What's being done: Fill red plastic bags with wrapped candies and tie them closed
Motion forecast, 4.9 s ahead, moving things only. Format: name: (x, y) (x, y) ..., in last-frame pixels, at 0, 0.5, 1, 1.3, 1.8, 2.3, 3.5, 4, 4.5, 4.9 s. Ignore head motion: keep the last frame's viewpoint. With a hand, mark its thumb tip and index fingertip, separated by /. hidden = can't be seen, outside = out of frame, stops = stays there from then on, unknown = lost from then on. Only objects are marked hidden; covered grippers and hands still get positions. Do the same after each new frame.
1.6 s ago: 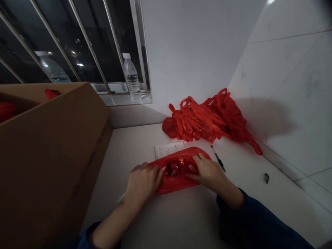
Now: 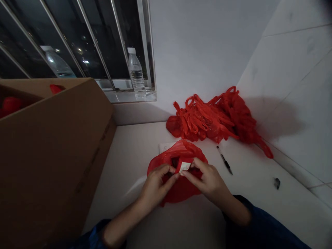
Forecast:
red candy with white label: (184, 167) (179, 167) (181, 168) (182, 168) (194, 164) hidden hidden hidden hidden hidden
pink and brown candy with white heart: hidden hidden hidden hidden hidden (175, 173) (179, 173) (194, 162) hidden hidden
left hand: (179, 173)/(178, 178) (174, 166)/(171, 175) (176, 168)/(177, 179) (174, 166)/(179, 180) (173, 188)/(170, 177) (171, 175)/(170, 165) (175, 169)/(169, 173) (170, 174)/(169, 177) (175, 177)/(182, 173) (172, 166)/(174, 165)
right hand: (185, 172)/(190, 173) (189, 167)/(184, 169) (189, 166)/(188, 173) (189, 167)/(191, 175) (198, 163)/(200, 164) (182, 184)/(179, 168) (187, 170)/(179, 165) (194, 166)/(192, 159) (189, 170)/(184, 165) (185, 170)/(184, 160)

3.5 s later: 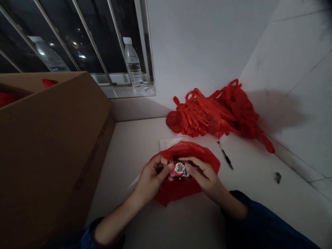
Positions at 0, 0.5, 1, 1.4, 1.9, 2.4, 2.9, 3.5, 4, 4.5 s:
pink and brown candy with white heart: (179, 169) (194, 158) hidden hidden hidden hidden hidden hidden hidden hidden
left hand: (174, 164)/(168, 169) (170, 170)/(169, 173) (175, 172)/(182, 168) (172, 162)/(173, 161) (176, 166)/(176, 167) (174, 163)/(173, 169) (174, 160)/(177, 157) (175, 156)/(173, 155) (176, 159)/(174, 161) (173, 159)/(170, 164)
right hand: (187, 165)/(179, 161) (194, 161)/(192, 155) (189, 166)/(184, 160) (185, 166)/(183, 155) (188, 165)/(185, 152) (187, 165)/(182, 159) (188, 168)/(186, 169) (187, 167)/(186, 166) (187, 164)/(185, 167) (187, 165)/(185, 173)

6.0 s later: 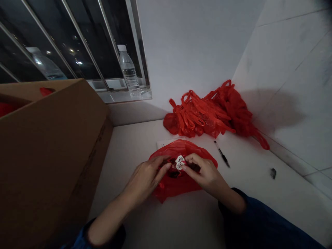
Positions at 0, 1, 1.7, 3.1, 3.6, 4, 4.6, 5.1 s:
pink and brown candy with white heart: (180, 163) (190, 160) hidden hidden hidden hidden hidden hidden
red candy with yellow lettering: hidden hidden (189, 156) (188, 156) (181, 167) (178, 167) stops
left hand: (170, 166)/(173, 161) (174, 180)/(174, 182) (172, 185)/(179, 172) (161, 166)/(170, 159) (175, 168)/(175, 169) (171, 165)/(170, 170) (159, 163)/(161, 162) (159, 177)/(156, 176)
right hand: (184, 168)/(183, 165) (195, 164)/(190, 160) (196, 159)/(195, 153) (192, 153)/(190, 154) (184, 159)/(184, 165) (184, 161)/(184, 167) (201, 153)/(196, 150) (200, 159)/(205, 161)

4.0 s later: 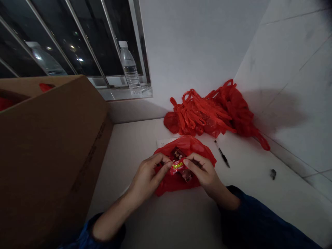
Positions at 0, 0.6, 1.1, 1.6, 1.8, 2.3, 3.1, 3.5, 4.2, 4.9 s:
red plastic bag of candies: (183, 165) (183, 165) (180, 167) (187, 154) (184, 151) (179, 162) (174, 160) (173, 153) (178, 153) (177, 157)
left hand: (171, 164)/(170, 168) (158, 161)/(160, 161) (158, 176)/(155, 175) (119, 115)/(117, 110) (131, 109)/(127, 105) (180, 141)/(171, 111) (171, 128)/(179, 125) (157, 122)/(160, 123) (162, 136)/(159, 132) (178, 151)/(175, 140)
right hand: (184, 160)/(184, 166) (201, 152)/(196, 149) (200, 158)/(205, 160) (242, 101)/(240, 108) (226, 100)/(212, 103) (178, 123)/(174, 124) (183, 134)/(179, 132) (198, 143)/(199, 145) (204, 159)/(197, 132) (176, 158)/(176, 141)

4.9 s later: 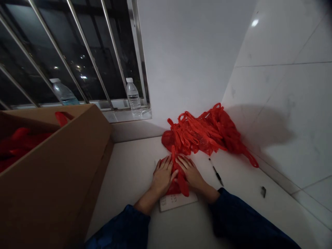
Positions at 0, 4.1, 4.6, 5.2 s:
red plastic bag of candies: (176, 176) hidden outside outside
red plastic bag of candies: (236, 143) (220, 152) (170, 183) (172, 183)
left hand: (177, 170)/(174, 159) (146, 210)/(157, 203) (169, 181)/(171, 176) (155, 171)/(156, 171)
right hand: (176, 177)/(176, 160) (223, 148)/(226, 148) (177, 179)/(176, 173) (192, 177)/(192, 177)

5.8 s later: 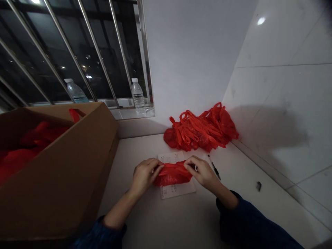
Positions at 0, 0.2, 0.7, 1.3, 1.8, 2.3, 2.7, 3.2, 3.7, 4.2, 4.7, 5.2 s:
red plastic bag of candies: (173, 174) (172, 170) (170, 168) (172, 175) (172, 184) (170, 182) (170, 182) (171, 176) (171, 172) stops
red candy with black and white emblem: hidden hidden hidden hidden hidden hidden hidden (173, 181) (173, 181) (170, 178) (167, 172) (172, 172)
left hand: (163, 167)/(162, 170) (147, 160)/(148, 164) (154, 163)/(161, 160) (140, 162)/(141, 151) (159, 193)/(167, 195) (160, 189)/(154, 175) (162, 181)/(163, 173) (163, 192)/(163, 162) (164, 184)/(166, 174) (162, 181)/(162, 179) (161, 173)/(160, 178) (165, 176)/(164, 182)
right hand: (186, 166)/(185, 168) (196, 161)/(197, 165) (195, 163)/(194, 160) (205, 162)/(205, 160) (179, 183)/(181, 185) (187, 191)/(185, 162) (181, 181)/(177, 168) (190, 178)/(182, 161) (184, 178)/(182, 175) (178, 180)/(176, 167) (178, 172)/(176, 168) (180, 168)/(182, 175)

